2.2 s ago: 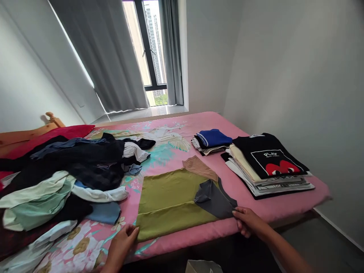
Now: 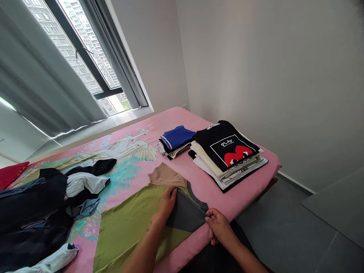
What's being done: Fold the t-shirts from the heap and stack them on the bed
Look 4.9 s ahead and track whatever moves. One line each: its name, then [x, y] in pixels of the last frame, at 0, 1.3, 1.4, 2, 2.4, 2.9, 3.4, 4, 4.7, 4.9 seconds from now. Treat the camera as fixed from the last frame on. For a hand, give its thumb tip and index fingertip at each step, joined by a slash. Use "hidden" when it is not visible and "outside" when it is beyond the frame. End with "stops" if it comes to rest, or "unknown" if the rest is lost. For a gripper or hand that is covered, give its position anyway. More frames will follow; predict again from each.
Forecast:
olive green t-shirt: [145, 220] [145, 223] [145, 222] [144, 221] [144, 221] [146, 222] [147, 224] [149, 231] stops
left hand: [176, 189]/[178, 188] [168, 202]/[168, 196] [173, 198]/[173, 192] [173, 190]/[174, 189] [172, 192]/[173, 190] [176, 190]/[176, 187] [177, 219]/[176, 204] [180, 225]/[174, 205] [145, 267]/[136, 242] outside
right hand: [205, 217]/[205, 216] [205, 217]/[205, 215] [205, 218]/[205, 216] [205, 218]/[205, 216] [204, 216]/[204, 216] [208, 217]/[208, 219] [185, 230]/[181, 212] [177, 214]/[175, 200] [178, 218]/[177, 202] [179, 219]/[177, 203]

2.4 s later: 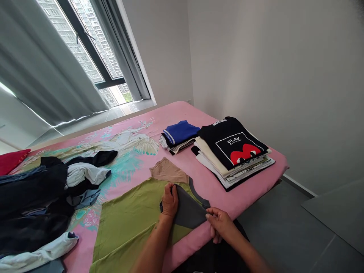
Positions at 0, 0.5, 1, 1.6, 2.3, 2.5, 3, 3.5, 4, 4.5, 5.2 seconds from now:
olive green t-shirt: [144, 215] [146, 215] [147, 217] [148, 224] stops
left hand: [173, 187]/[175, 185] [178, 185]/[178, 182] [178, 215]/[178, 199] [181, 220]/[175, 200] [145, 260]/[136, 235] outside/[85, 268] outside/[95, 267] outside/[95, 266] outside outside outside
right hand: [206, 213]/[206, 213] [210, 215]/[210, 216] [186, 226]/[183, 208] [178, 210]/[176, 195] [179, 214]/[178, 198] [179, 214]/[179, 198] [198, 219]/[196, 207] [204, 219]/[210, 222] [202, 225]/[211, 228] [202, 223]/[212, 228] [202, 220]/[212, 226]

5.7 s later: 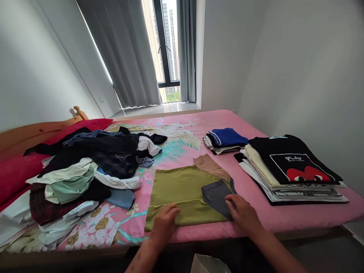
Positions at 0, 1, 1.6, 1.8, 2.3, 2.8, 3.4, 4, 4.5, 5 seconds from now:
olive green t-shirt: [189, 195] [189, 195] [189, 195] [188, 195] [191, 191] [193, 203] stops
left hand: [172, 214]/[180, 211] [180, 187]/[177, 177] [161, 174]/[159, 169] [159, 173]/[161, 168] [156, 173]/[159, 173] [152, 199]/[157, 199] [152, 202]/[157, 198] [162, 195]/[161, 185] [164, 194]/[159, 185] [196, 186]/[198, 180]
right hand: [229, 202]/[226, 200] [208, 186]/[209, 177] [204, 166]/[203, 161] [207, 161]/[209, 153] [207, 156]/[206, 154] [224, 192]/[220, 192] [228, 201]/[222, 201] [205, 186]/[207, 176] [221, 174]/[221, 169] [228, 175]/[225, 173]

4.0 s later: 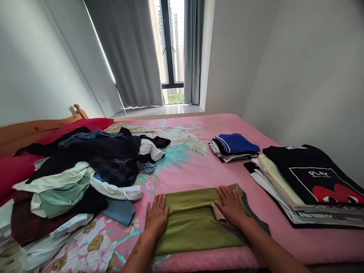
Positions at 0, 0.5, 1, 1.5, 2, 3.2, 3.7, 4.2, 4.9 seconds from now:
olive green t-shirt: [204, 220] [204, 220] [201, 217] [200, 214] [200, 218] [200, 218] [200, 218] [202, 217] [203, 218]
left hand: [166, 208]/[165, 196] [169, 207]/[163, 195] [207, 201]/[208, 193] [222, 201]/[222, 190] [223, 202]/[222, 190] [152, 217]/[147, 212] [151, 217]/[148, 227] [153, 209]/[151, 218] [155, 208]/[156, 216]
right hand: [216, 200]/[216, 188] [234, 187]/[233, 180] [242, 188]/[238, 186] [239, 184]/[238, 184] [243, 179]/[238, 178] [225, 195]/[230, 185] unknown

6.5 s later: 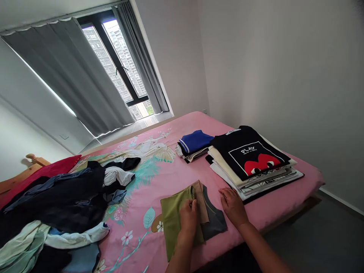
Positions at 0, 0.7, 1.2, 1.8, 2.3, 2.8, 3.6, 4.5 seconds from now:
left hand: [195, 200]/[197, 206] [190, 207]/[189, 199] [212, 230]/[202, 204] [203, 221]/[205, 207] [214, 230]/[214, 215] [191, 225]/[196, 212] [185, 251]/[173, 228] [174, 255]/[175, 259]
right hand: [222, 195]/[219, 191] [223, 196]/[218, 193] [223, 196]/[219, 194] [223, 196]/[219, 194] [223, 195]/[219, 194] [223, 197]/[219, 195] [167, 232]/[160, 224] [166, 210]/[161, 211]

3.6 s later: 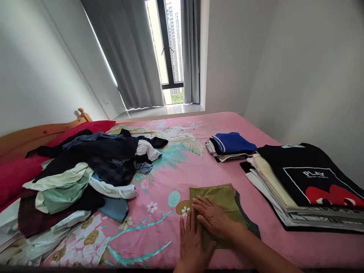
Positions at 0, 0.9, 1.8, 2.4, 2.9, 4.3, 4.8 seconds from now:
olive green t-shirt: [219, 215] [219, 219] [206, 200] [191, 186] [197, 223] stops
left hand: [209, 240]/[202, 215] [200, 239]/[199, 243] [182, 197]/[176, 199] [172, 209]/[176, 205] [165, 264]/[174, 261] [181, 211]/[173, 197] [169, 200]/[164, 192]
right hand: [199, 217]/[191, 206] [194, 195]/[187, 194] [199, 168]/[198, 168] [216, 198]/[211, 198] [238, 251]/[232, 251] [202, 207]/[204, 194] [209, 195]/[211, 185]

